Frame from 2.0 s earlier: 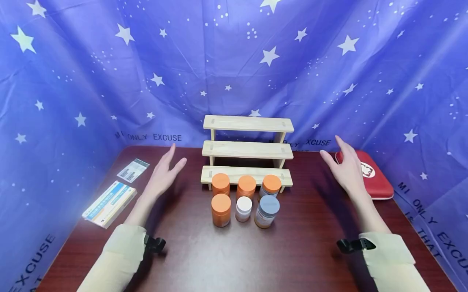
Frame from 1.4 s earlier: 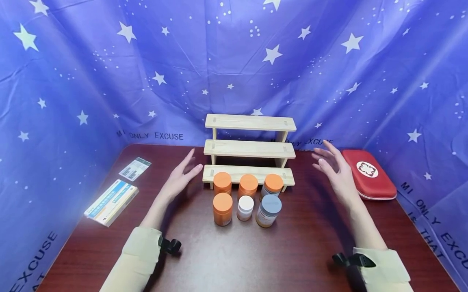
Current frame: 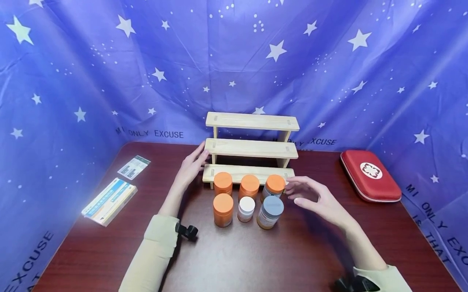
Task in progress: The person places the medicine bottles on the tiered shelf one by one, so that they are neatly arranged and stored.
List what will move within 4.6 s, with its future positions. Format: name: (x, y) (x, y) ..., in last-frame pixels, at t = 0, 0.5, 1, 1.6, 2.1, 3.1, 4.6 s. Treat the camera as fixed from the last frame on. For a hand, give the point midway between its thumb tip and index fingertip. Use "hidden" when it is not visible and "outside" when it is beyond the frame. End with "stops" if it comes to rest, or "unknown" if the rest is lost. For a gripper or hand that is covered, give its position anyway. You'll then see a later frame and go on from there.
gray-capped medicine bottle: (270, 213) (270, 213) (269, 213) (269, 215) (270, 219) (294, 161) (247, 89)
right hand: (294, 191) (283, 207) (274, 211) (272, 214) (273, 217) (300, 153) (249, 78)

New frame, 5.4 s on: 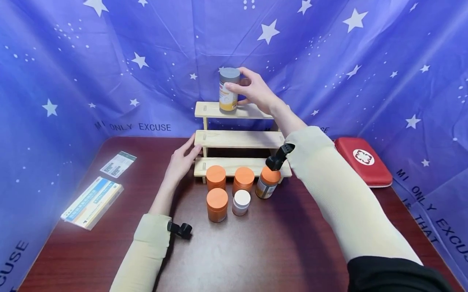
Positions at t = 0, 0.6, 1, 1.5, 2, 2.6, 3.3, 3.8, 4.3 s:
right hand: (230, 79) (226, 81) (228, 86) (242, 94) (260, 118) (277, 141) (283, 160) (276, 170) (271, 178)

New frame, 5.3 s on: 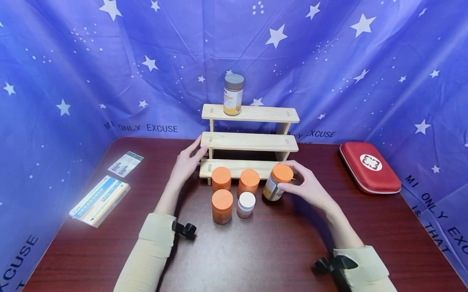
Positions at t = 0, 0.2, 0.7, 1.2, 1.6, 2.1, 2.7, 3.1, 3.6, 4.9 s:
orange-capped bottle with white label: (278, 182) (280, 178) (283, 171) (285, 129) (280, 104) (269, 92) (261, 94) (257, 96) stops
right hand: (282, 176) (285, 172) (288, 164) (290, 119) (283, 89) (271, 77) (263, 79) (258, 83) (258, 83) (261, 100)

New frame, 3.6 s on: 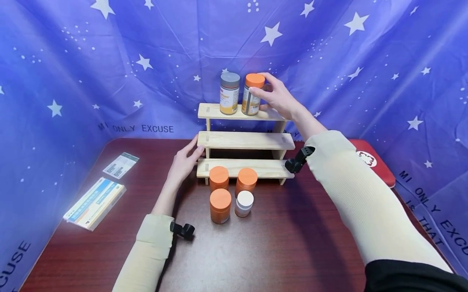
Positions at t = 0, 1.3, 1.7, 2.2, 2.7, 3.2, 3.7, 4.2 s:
right hand: (254, 81) (257, 99) (269, 104) (272, 136) (263, 158) (257, 172) (251, 178) (249, 180)

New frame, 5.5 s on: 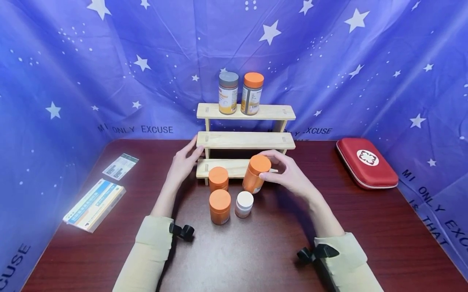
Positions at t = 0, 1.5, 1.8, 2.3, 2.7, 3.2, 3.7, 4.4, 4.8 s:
solid orange medicine bottle: (257, 174) (279, 99) (277, 92) stops
right hand: (263, 167) (285, 84) (284, 77) (281, 79) (280, 80) (279, 82) (285, 84) (301, 114) (283, 143)

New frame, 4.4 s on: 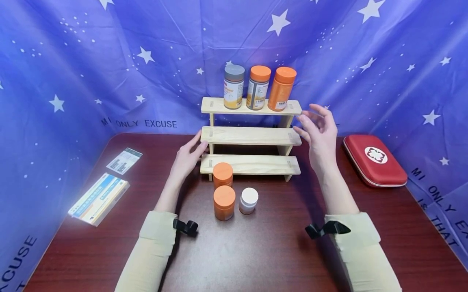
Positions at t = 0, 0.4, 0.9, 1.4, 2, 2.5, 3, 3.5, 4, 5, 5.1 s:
small white medicine bottle: (249, 200) (249, 200) (249, 200) (249, 200) (249, 200) (249, 201) (249, 202) (252, 200) (259, 170) (238, 119) (236, 119)
right hand: (309, 110) (290, 139) (268, 168) (258, 188) (251, 199) (250, 201) (251, 202) (254, 199) (262, 165) (241, 111) (238, 111)

